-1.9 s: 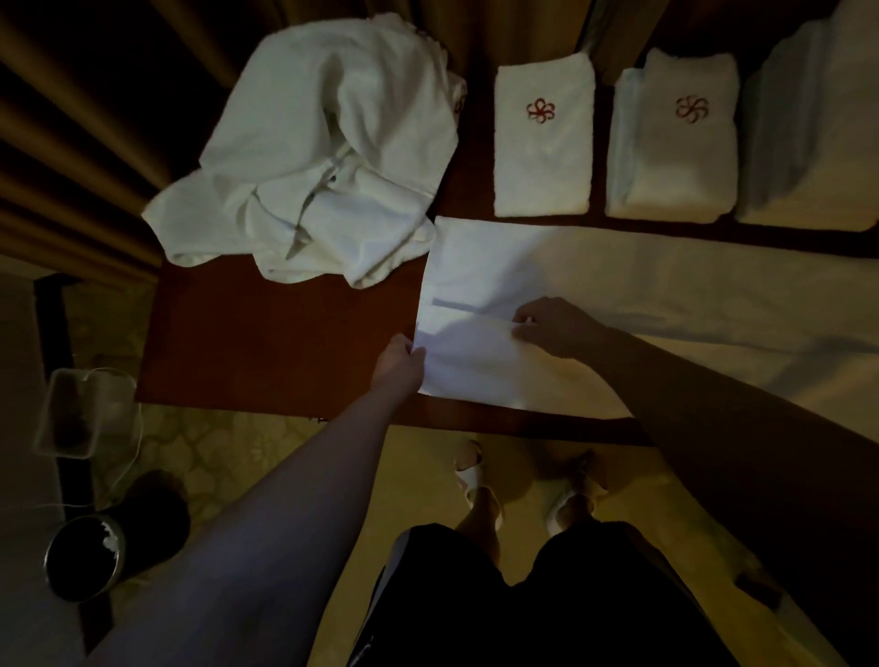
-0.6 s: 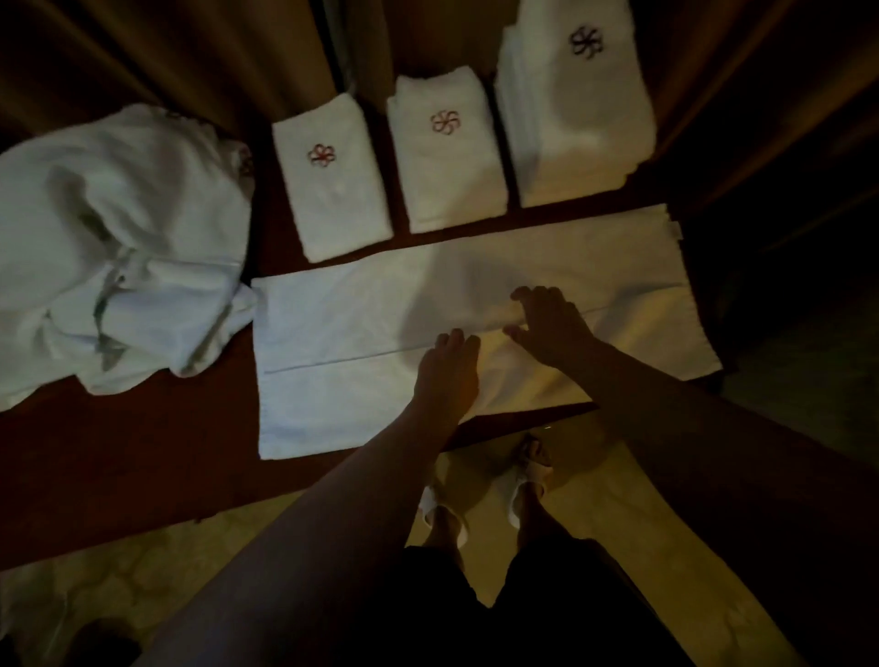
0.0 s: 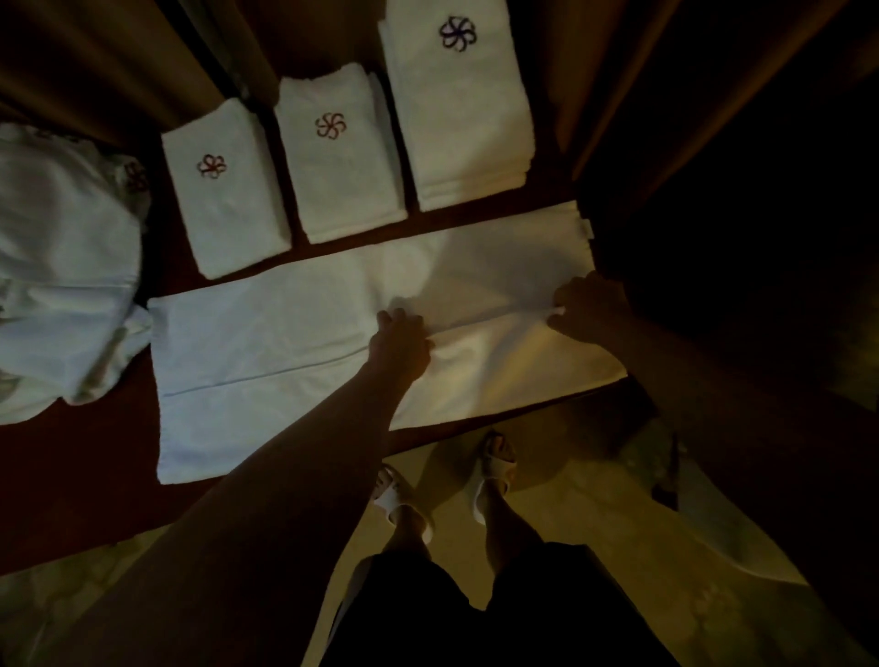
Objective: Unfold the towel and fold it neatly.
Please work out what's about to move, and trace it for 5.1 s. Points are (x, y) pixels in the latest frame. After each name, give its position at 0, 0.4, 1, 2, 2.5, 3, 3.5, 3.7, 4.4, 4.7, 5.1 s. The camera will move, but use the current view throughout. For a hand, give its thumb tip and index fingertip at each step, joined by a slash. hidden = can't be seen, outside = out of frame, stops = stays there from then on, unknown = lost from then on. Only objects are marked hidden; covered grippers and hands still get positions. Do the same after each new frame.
left hand: (427, 336)/(413, 323) (469, 337)/(450, 317) (507, 326)/(500, 310) (417, 369)/(395, 334) (357, 391)/(315, 353) (394, 398)/(375, 354) (391, 411)/(356, 358) (390, 415)/(357, 367) (413, 297)/(389, 287) (396, 251)/(396, 255) (409, 278)/(394, 252)
right hand: (548, 314)/(558, 299) (575, 311)/(596, 297) (621, 341)/(626, 346) (464, 369)/(468, 342) (419, 398)/(422, 348) (429, 383)/(443, 338) (454, 390)/(462, 341) (452, 393)/(464, 347) (504, 288)/(511, 273) (519, 250)/(516, 241) (494, 239)/(500, 207)

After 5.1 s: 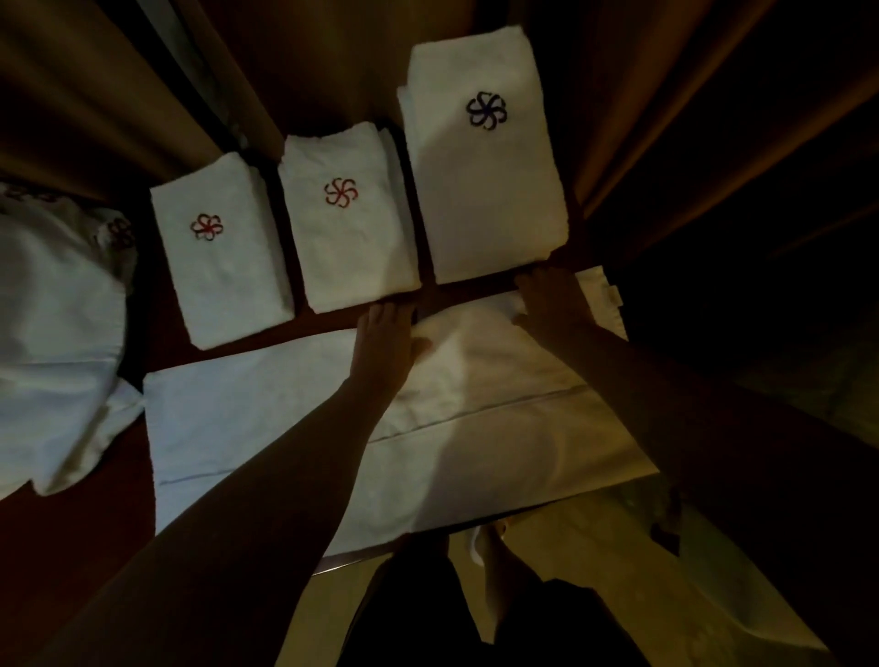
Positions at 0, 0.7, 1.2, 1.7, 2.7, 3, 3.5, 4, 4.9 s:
white towel with dark red flower: (405, 419) (406, 430) (423, 464) (431, 455) (423, 462) (392, 482) (394, 487) (423, 458) (374, 469)
left hand: (423, 352)/(407, 323) (407, 353)/(395, 346) (444, 477)/(439, 460) (416, 492)/(402, 456) (241, 459)/(250, 425) (182, 481)/(197, 459) (185, 580)/(183, 557) (194, 523)/(152, 522) (153, 513)/(148, 507)
right hand: (515, 313)/(522, 278) (551, 350)/(544, 334) (588, 455)/(592, 429) (489, 462)/(510, 434) (308, 452)/(314, 438) (303, 462)/(304, 449) (316, 552)/(322, 534) (316, 508)/(330, 488) (256, 473)/(272, 462)

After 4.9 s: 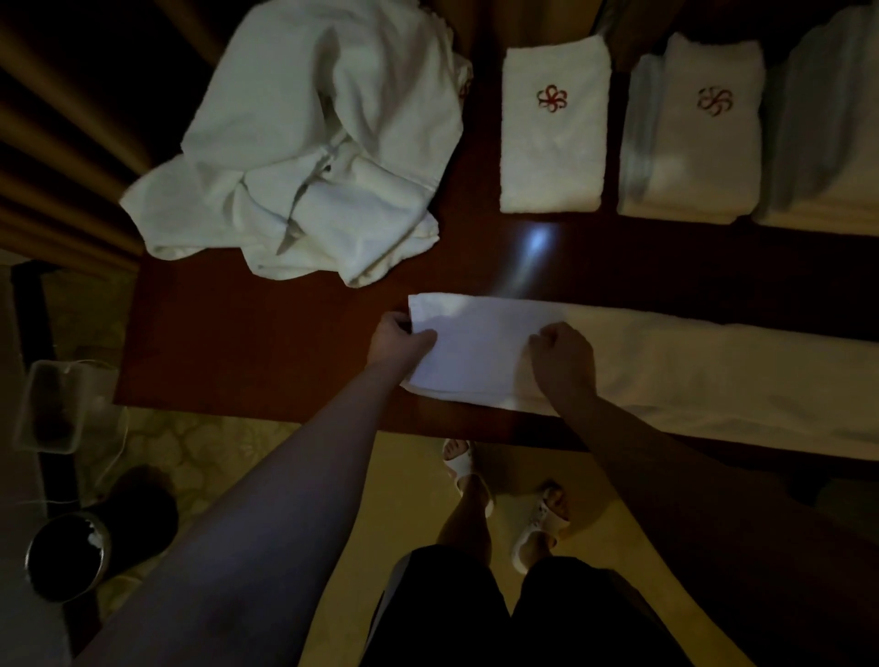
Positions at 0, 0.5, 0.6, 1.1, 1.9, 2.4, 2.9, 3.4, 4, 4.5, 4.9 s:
white towel with dark red flower: (646, 371) (656, 370) (679, 375) (712, 373) (719, 371) (716, 364) (719, 359) (750, 356) (750, 365) (740, 366) (788, 339)
left hand: (431, 334)/(421, 328) (450, 304)/(444, 306) (487, 302)/(482, 314) (569, 313)/(569, 324) (553, 341)/(530, 331) (547, 335)/(528, 332) (585, 300)/(576, 292) (676, 307)/(691, 310) (696, 336)/(650, 318) (704, 332)/(663, 324) (786, 307)/(777, 274)
right hand: (539, 332)/(544, 331) (508, 289)/(490, 309) (526, 270)/(492, 300) (697, 317)/(687, 325) (704, 350)/(704, 346) (650, 369)/(679, 338) (617, 302)/(610, 300) (764, 297)/(755, 301) (844, 370)/(831, 369) (818, 374)/(862, 368) (874, 318)/(817, 350)

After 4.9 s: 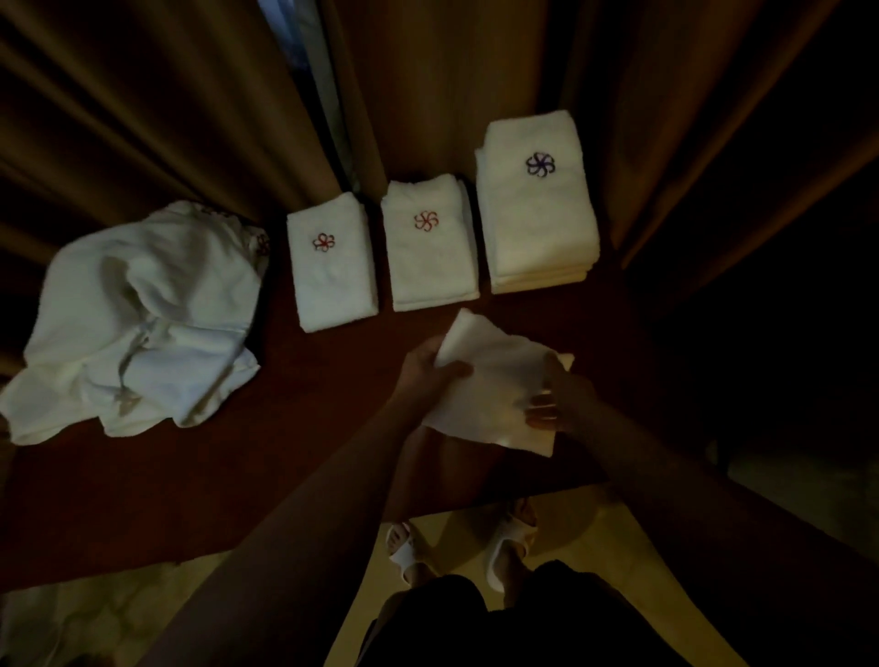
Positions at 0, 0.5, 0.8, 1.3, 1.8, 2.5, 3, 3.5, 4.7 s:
white towel with dark red flower: (494, 385) (476, 353) (402, 352) (314, 360) (299, 322) (327, 271) (345, 274) (326, 263) (328, 254)
left hand: (469, 365)/(462, 342) (447, 404)/(451, 373) (316, 328)/(337, 339) (232, 326)/(251, 308) (217, 302)/(233, 280) (260, 240)/(258, 238) (300, 266)/(294, 253) (270, 266)/(253, 248) (72, 328)/(58, 311)
right hand: (546, 354)/(536, 384) (467, 323)/(460, 338) (393, 332)/(387, 324) (255, 320)/(298, 305) (261, 261)/(287, 253) (295, 211)/(320, 205) (327, 251)/(361, 231) (300, 242)/(329, 211) (81, 271)/(82, 242)

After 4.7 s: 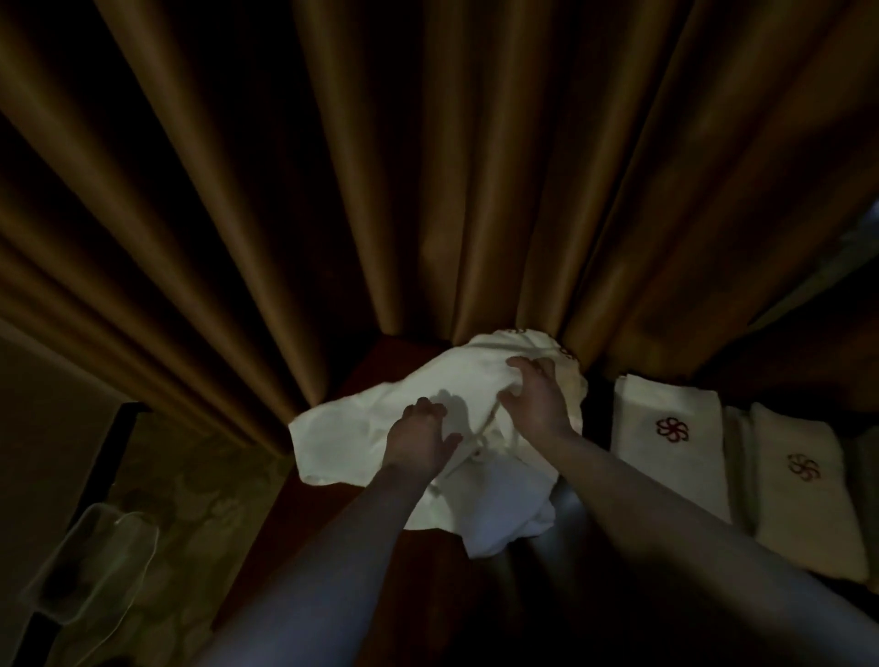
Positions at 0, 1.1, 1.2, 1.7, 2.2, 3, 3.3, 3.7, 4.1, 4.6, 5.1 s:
white towel with orange flower: (474, 413) (467, 422) (468, 422) (464, 420) (474, 432) (510, 408) (588, 424) (747, 550) (781, 601) outside outside
left hand: (460, 431)/(443, 403) (428, 346)/(435, 354) (422, 343)/(434, 349) (433, 311)/(437, 312) (458, 317)/(460, 315) (464, 318)/(468, 324) (610, 369)/(641, 343) (711, 502)/(717, 480) (839, 580)/outside (866, 634)/(872, 619) outside
right hand: (505, 391)/(509, 363) (477, 330)/(478, 324) (463, 338)/(468, 331) (454, 322)/(451, 320) (464, 306)/(461, 308) (638, 292)/(629, 301) outside outside outside outside outside

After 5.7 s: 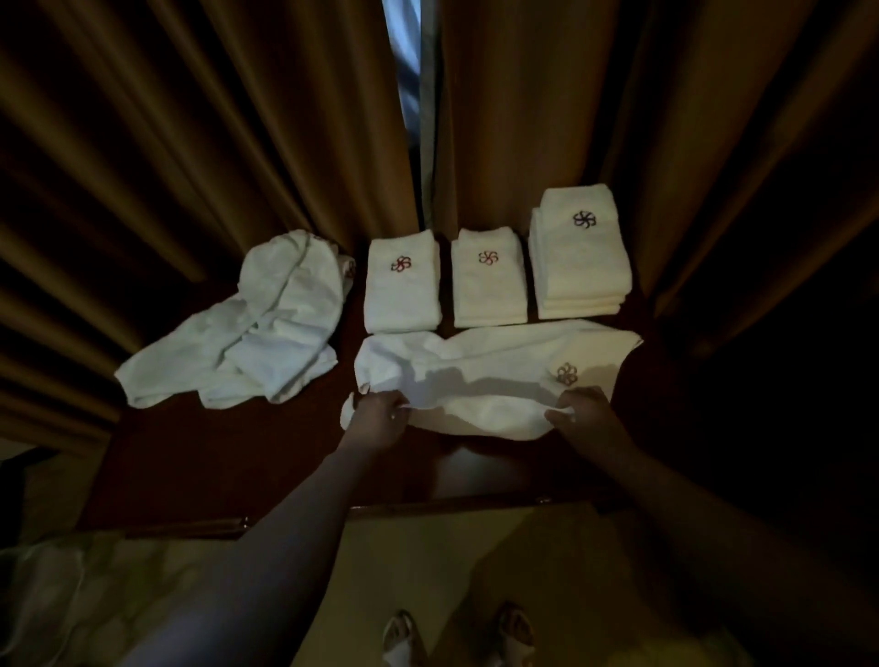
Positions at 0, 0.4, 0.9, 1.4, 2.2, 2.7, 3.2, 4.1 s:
white towel with orange flower: (488, 381) (489, 402) (488, 398) (506, 389) (522, 398) (529, 395) (527, 402) hidden
left hand: (402, 409)/(406, 414) (408, 445)/(408, 446) (470, 406)/(466, 406) (556, 396)/(556, 382) (591, 401)/(586, 367) (609, 398)/(586, 365) (620, 416)/(611, 384) (567, 402)/(560, 371)
right hand: (549, 412)/(559, 417) (549, 448)/(566, 461) (576, 413)/(603, 411) (655, 420)/(664, 426) (664, 444)/(680, 440) (696, 458)/(697, 475) (718, 482)/(727, 479) unknown

